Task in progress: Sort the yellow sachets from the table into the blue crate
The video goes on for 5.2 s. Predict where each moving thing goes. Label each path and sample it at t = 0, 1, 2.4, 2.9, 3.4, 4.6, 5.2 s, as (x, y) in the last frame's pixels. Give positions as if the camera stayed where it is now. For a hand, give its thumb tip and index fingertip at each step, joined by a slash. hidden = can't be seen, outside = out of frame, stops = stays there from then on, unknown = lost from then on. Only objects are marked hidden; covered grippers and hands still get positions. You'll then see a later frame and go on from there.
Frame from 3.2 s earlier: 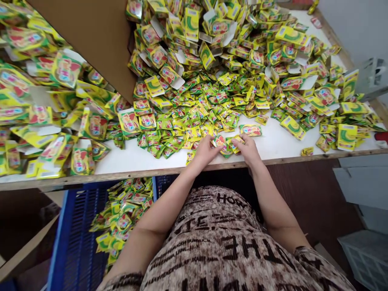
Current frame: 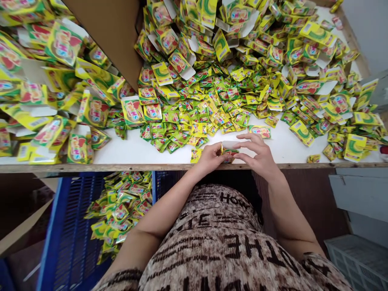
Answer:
small yellow-green carton: (228, 154) (229, 153) (170, 192) hidden hidden hidden hidden
small yellow-green carton: (260, 132) (260, 132) (260, 132) (260, 132) (260, 132) (235, 143) (228, 154)
bunch of green-yellow sachets: hidden hidden hidden (211, 100) hidden (249, 137) (227, 146)
right hand: (232, 154)/(230, 148) (234, 146)/(232, 142) (245, 121)/(238, 115) (209, 119)/(212, 120) unknown

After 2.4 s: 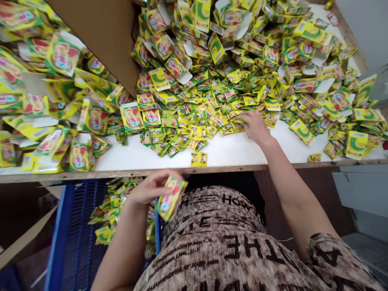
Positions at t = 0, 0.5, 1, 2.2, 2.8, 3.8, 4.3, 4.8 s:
small yellow-green carton: (260, 132) (260, 132) (260, 132) (235, 144) (228, 157) (231, 156) (232, 155) (234, 156)
bunch of green-yellow sachets: hidden (209, 103) hidden (248, 139) (226, 148) hidden hidden hidden
right hand: (244, 122)/(237, 117) (208, 121)/(211, 123) unknown

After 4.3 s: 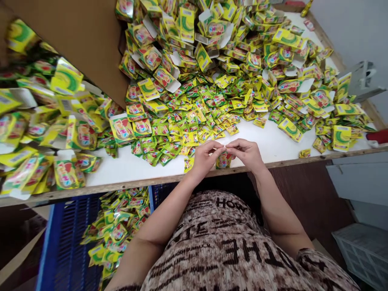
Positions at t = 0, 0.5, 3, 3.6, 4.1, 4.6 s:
small yellow-green carton: (290, 129) (290, 129) (290, 129) (290, 129) (290, 129) (267, 132)
bunch of green-yellow sachets: hidden hidden (235, 152) (249, 147) (244, 145) (278, 129)
left hand: (226, 150)/(225, 150) (226, 157)/(226, 149) (98, 187)/(99, 181) (237, 145)/(233, 141) (245, 149)/(236, 146) (266, 147)/(267, 137)
right hand: (227, 151)/(226, 148) (229, 152)/(227, 149) (234, 157)/(235, 146) (254, 150)/(250, 144) (248, 147)/(248, 142) (278, 122)/(278, 128)

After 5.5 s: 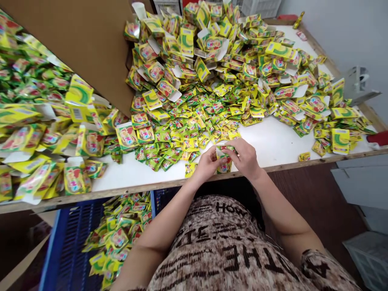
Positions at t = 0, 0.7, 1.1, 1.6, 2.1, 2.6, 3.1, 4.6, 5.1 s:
small yellow-green carton: (224, 160) (224, 162) (225, 162) (228, 164) (228, 162) (229, 161) (227, 163) (230, 164) (199, 177)
left hand: (230, 160)/(226, 153) (232, 164)/(232, 151) (233, 167)/(231, 160) (229, 161)/(232, 155) (227, 155)/(225, 149) (231, 150)/(232, 147) (228, 157)/(229, 153) (227, 164)/(232, 155) (197, 169)/(199, 161)
right hand: (226, 151)/(224, 147) (229, 156)/(229, 156) (231, 161)/(231, 163) (238, 160)/(234, 159) (233, 152)/(229, 150) (234, 153)/(234, 149) (231, 156)/(231, 153) (233, 159)/(232, 157) (229, 144)/(230, 133)

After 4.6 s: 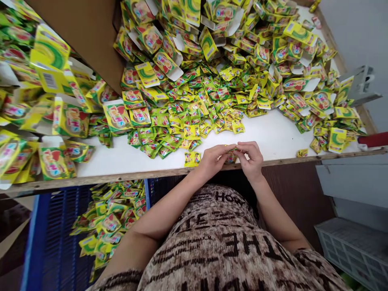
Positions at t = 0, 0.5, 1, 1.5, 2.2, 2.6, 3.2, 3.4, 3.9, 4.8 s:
small yellow-green carton: (232, 155) (200, 167) hidden hidden hidden hidden hidden hidden hidden hidden
small yellow-green carton: (133, 98) (133, 98) (133, 98) (133, 98) (133, 98) (133, 98) (133, 98) (133, 98) (133, 98) (191, 123)
bunch of yellow sachets: hidden hidden (232, 112) (194, 112) (226, 126) (219, 135) (219, 138) (217, 137) (216, 141) (232, 119)
left hand: (230, 155)/(237, 147) (200, 159)/(202, 150) unknown
right hand: (236, 151)/(236, 148) (231, 134)/(233, 124) (228, 117)/(233, 117) (195, 122)/(197, 116) (225, 128)/(227, 127) (219, 138)/(220, 137) (219, 140)/(220, 138) (217, 139)/(219, 138) (215, 142)/(218, 143) (225, 124)/(226, 121)

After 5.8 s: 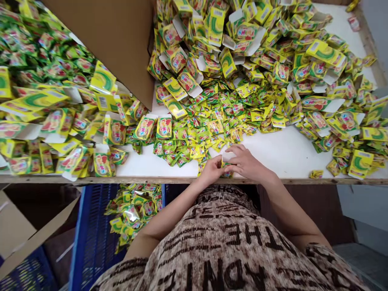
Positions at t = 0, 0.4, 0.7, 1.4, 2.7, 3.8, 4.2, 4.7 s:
small yellow-green carton: (226, 168) (227, 170) (229, 169) (230, 168) (117, 229) hidden hidden hidden
small yellow-green carton: (145, 128) (145, 128) (145, 128) (145, 128) (145, 128) (175, 152) (210, 151) (222, 157)
bunch of yellow sachets: hidden hidden hidden hidden (217, 131) (204, 136) (224, 128) (230, 148)
left hand: (235, 169)/(229, 164) (230, 167)/(232, 162) (231, 163)/(231, 157) (232, 164)/(234, 159) (126, 219)/(125, 220) (183, 160)/(170, 144) (210, 160)/(204, 141) (226, 162)/(221, 147)
right hand: (227, 165)/(226, 166) (238, 166)/(237, 163) (234, 161)/(231, 157) (234, 160)/(234, 158) (216, 133)/(213, 128) (206, 141)/(204, 133) (220, 133)/(222, 123) (232, 150)/(227, 150)

